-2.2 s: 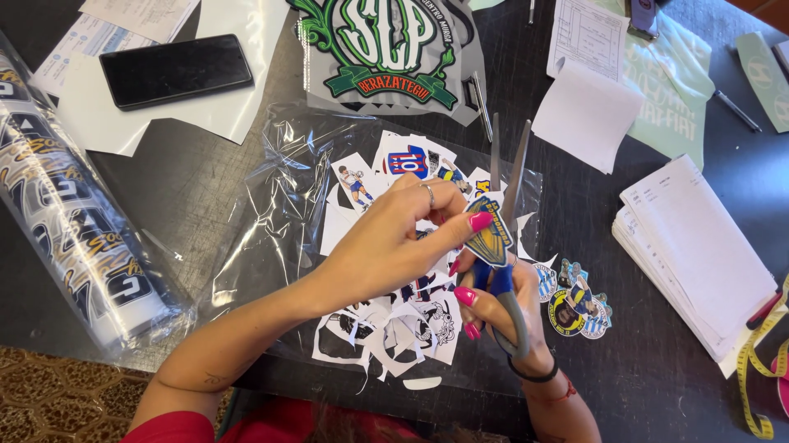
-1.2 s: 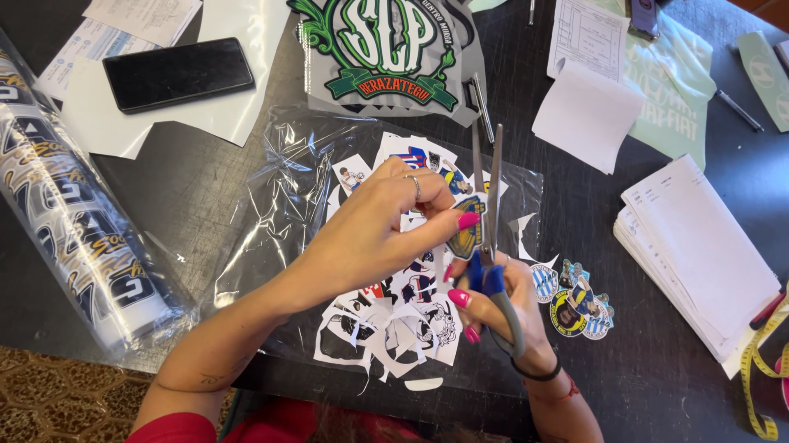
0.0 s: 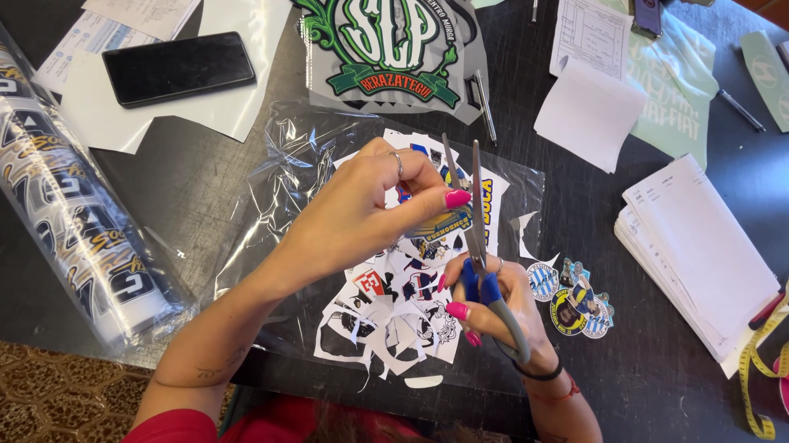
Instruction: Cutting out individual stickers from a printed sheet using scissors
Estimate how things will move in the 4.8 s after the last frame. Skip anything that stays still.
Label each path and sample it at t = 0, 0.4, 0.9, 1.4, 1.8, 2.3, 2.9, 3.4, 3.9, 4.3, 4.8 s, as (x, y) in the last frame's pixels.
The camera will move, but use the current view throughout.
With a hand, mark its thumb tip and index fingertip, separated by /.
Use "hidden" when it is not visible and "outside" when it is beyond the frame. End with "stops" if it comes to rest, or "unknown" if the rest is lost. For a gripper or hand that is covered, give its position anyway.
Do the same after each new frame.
scissors with blue and gray handles: (478, 256) (476, 255) (482, 250) (488, 252) (487, 250) (487, 246) (475, 252) (476, 255) (566, 236) (650, 295) (706, 264)
blue and yellow stadium sticker: (444, 223) (443, 224) (458, 232) (466, 240) (463, 236) (459, 231) (438, 227) (434, 231) (488, 219) (584, 288) (564, 287)
left hand: (454, 195)/(430, 216) (451, 196)/(424, 220) (466, 218)/(430, 247) (467, 230)/(432, 251) (463, 225)/(429, 246) (461, 215)/(425, 238) (446, 207)/(412, 223) (443, 211)/(408, 227) (480, 229)/(475, 230) (438, 202)/(425, 172) (426, 214)/(424, 179)
right hand: (449, 306)/(447, 287) (445, 304)/(442, 283) (451, 304)/(447, 278) (453, 300)/(460, 311) (453, 297)/(451, 282) (456, 294)/(455, 276) (447, 300)/(442, 279) (449, 301)/(448, 283) (498, 252)/(529, 225) (597, 300)/(620, 293) (655, 247)/(689, 249)

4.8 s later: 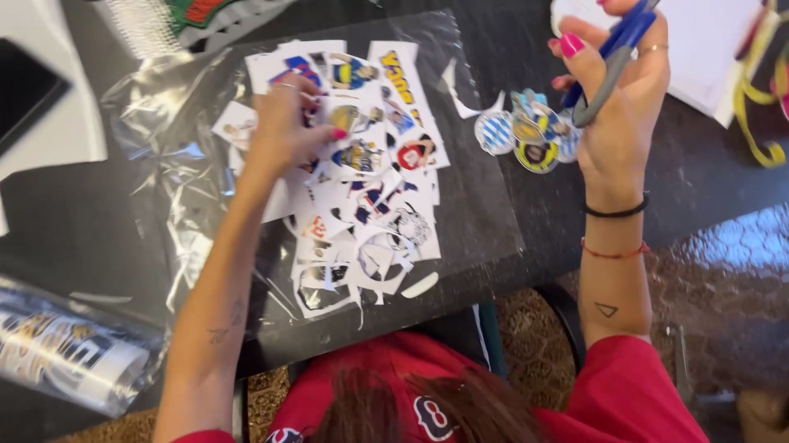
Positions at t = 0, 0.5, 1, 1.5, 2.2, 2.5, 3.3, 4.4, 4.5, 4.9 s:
scissors with blue and gray handles: (631, 25) (416, 5) (324, 97) (329, 92) (327, 90) (331, 93) (332, 98) (327, 101) (330, 103) (339, 95)
blue and yellow stadium sticker: (343, 119) (296, 49) (215, 5) (237, 22) (237, 20) (233, 23) (223, 24) (242, 48) (242, 47) (267, 65)
left hand: (342, 134)/(318, 97) (296, 69)/(292, 78) (228, 46)/(220, 47) (235, 55)/(246, 74) (233, 49)/(248, 50) (226, 51)/(241, 53) (218, 53)/(235, 46) (230, 70)/(226, 98) (231, 68)/(229, 99) (270, 92)/(280, 128)
right hand: (568, 37)/(608, 17) (368, 76)/(377, 25) (305, 164)/(294, 126) (309, 154)/(307, 116) (313, 158)/(306, 125) (318, 160)/(311, 131) (323, 163)/(318, 143) (321, 170)/(304, 142) (324, 171)/(307, 142) (318, 169)/(317, 148)

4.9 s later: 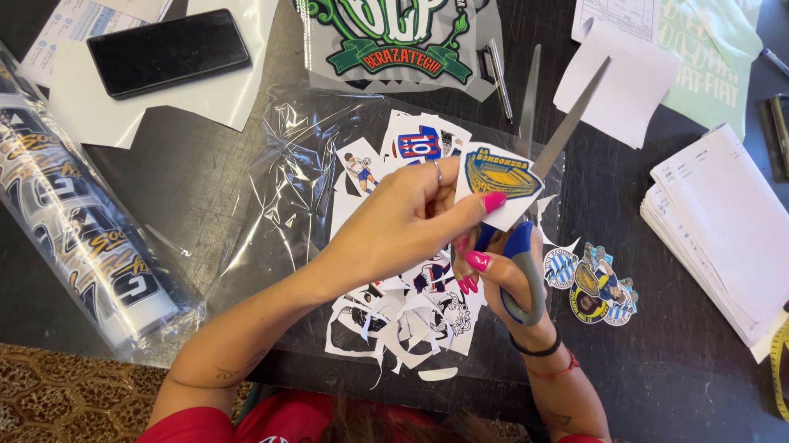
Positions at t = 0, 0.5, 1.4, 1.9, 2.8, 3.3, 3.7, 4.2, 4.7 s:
scissors with blue and gray handles: (520, 212) (517, 214) (495, 222) (484, 221) (499, 224) (506, 226) stops
blue and yellow stadium sticker: (501, 177) (500, 173) (468, 162) (458, 162) (481, 194) (491, 198) (511, 201) (497, 196) (488, 191)
left hand: (502, 201)/(480, 222) (491, 193)/(433, 209) (449, 152)/(424, 180) (439, 147)/(407, 176) (456, 186)/(419, 208) (465, 192)/(432, 211) (499, 214)/(438, 239) (480, 195)/(418, 224) (458, 186)/(409, 211)
right hand: (472, 257)/(473, 237) (476, 255)/(469, 236) (461, 273)/(459, 253) (451, 270)/(448, 256) (456, 268)/(450, 252) (460, 271)/(456, 251) (462, 268)/(467, 274) (471, 268)/(466, 251) (467, 265)/(464, 252)

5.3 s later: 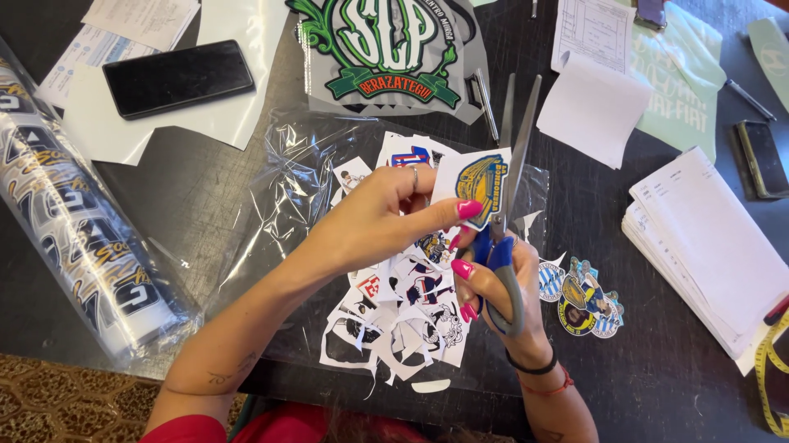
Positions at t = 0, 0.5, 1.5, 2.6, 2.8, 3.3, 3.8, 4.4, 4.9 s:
scissors with blue and gray handles: (497, 226) (498, 227) (481, 240) (501, 237) (504, 230) (484, 237) (469, 241) (484, 238) (488, 241)
blue and yellow stadium sticker: (480, 188) (475, 202) (446, 196) (478, 208) (481, 204) (442, 189) (423, 187) (457, 167) (458, 189)
left hand: (476, 207)/(461, 242) (463, 216)/(406, 228) (425, 183)/(393, 202) (456, 220)/(394, 229) (464, 217)/(399, 226) (419, 174)/(386, 192) (407, 165)/(377, 182) (463, 181)/(469, 179) (460, 193)/(408, 213)
right hand: (458, 262)/(457, 248) (458, 270)/(458, 267) (443, 290)/(441, 265) (468, 285)/(459, 258) (466, 279)/(460, 258) (451, 286)/(446, 270) (439, 289)/(437, 276) (441, 273)/(444, 260) (447, 284)/(446, 254)

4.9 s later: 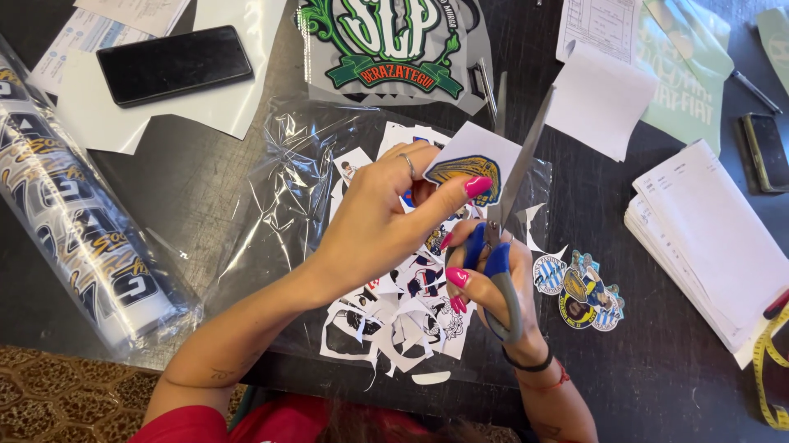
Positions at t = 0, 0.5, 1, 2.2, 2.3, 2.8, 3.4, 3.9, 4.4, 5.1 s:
scissors with blue and gray handles: (494, 231) (482, 233) (476, 234) (496, 231) (494, 233) (483, 233) (479, 233) (475, 235) (470, 236) (477, 234)
blue and yellow stadium sticker: (466, 177) (452, 177) (443, 178) (478, 185) (476, 184) (461, 179) (455, 171) (450, 166) (445, 165) (460, 198)
left hand: (467, 181)/(414, 202) (461, 182)/(408, 202) (445, 183)/(400, 200) (470, 192)/(426, 214) (468, 194)/(428, 213) (455, 190)/(399, 207) (446, 182)/(410, 199) (430, 167)/(413, 188) (424, 165)/(403, 186) (434, 199)/(417, 220)
right hand: (452, 275)/(451, 245) (443, 273)/(446, 257) (438, 275)/(441, 265) (449, 273)/(452, 246) (450, 278)/(450, 245) (440, 277)/(443, 258) (438, 274)/(444, 261) (434, 277)/(439, 267) (430, 276)/(434, 268) (434, 271)/(437, 251)

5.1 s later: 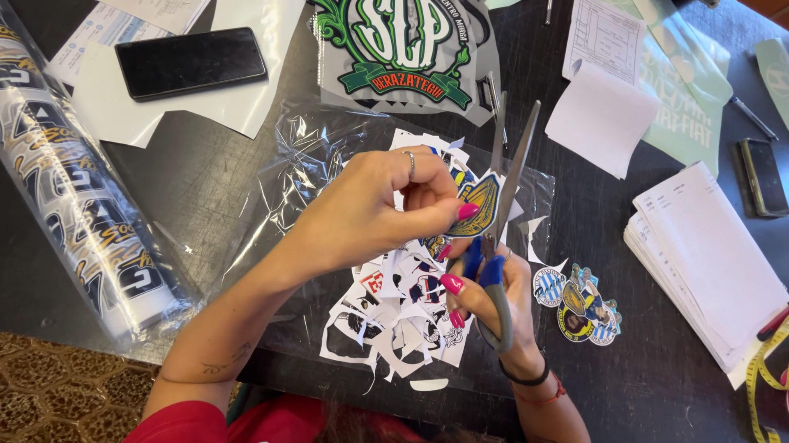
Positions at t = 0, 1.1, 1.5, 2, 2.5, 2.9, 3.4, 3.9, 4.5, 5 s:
scissors with blue and gray handles: (489, 242) (489, 251) (490, 246) (561, 223) (669, 360) (659, 342) (630, 223) (548, 210) (549, 219) (550, 224)
blue and yellow stadium sticker: (475, 207) (461, 205) (471, 202) (483, 226) (581, 308) stops
stadium sticker on white paper: hidden hidden hidden hidden (450, 221) (453, 213) (542, 148) (546, 148) (550, 165) (552, 169)
left hand: (453, 206)/(435, 225) (443, 188)/(425, 208) (449, 195)/(434, 213) (468, 220)/(449, 233) (457, 191)/(430, 193) (443, 220)/(437, 189) (529, 158)/(514, 153) (529, 153)/(506, 161) (530, 170)/(508, 178) (532, 171)/(507, 174)
right hand: (446, 277)/(448, 258) (449, 287)/(451, 275) (449, 282)/(450, 272) (502, 245)/(524, 214) (636, 340)/(664, 336) (622, 363)/(641, 331) (589, 262)/(584, 223) (514, 254)/(513, 215) (500, 251)/(507, 228) (501, 256)/(507, 234)

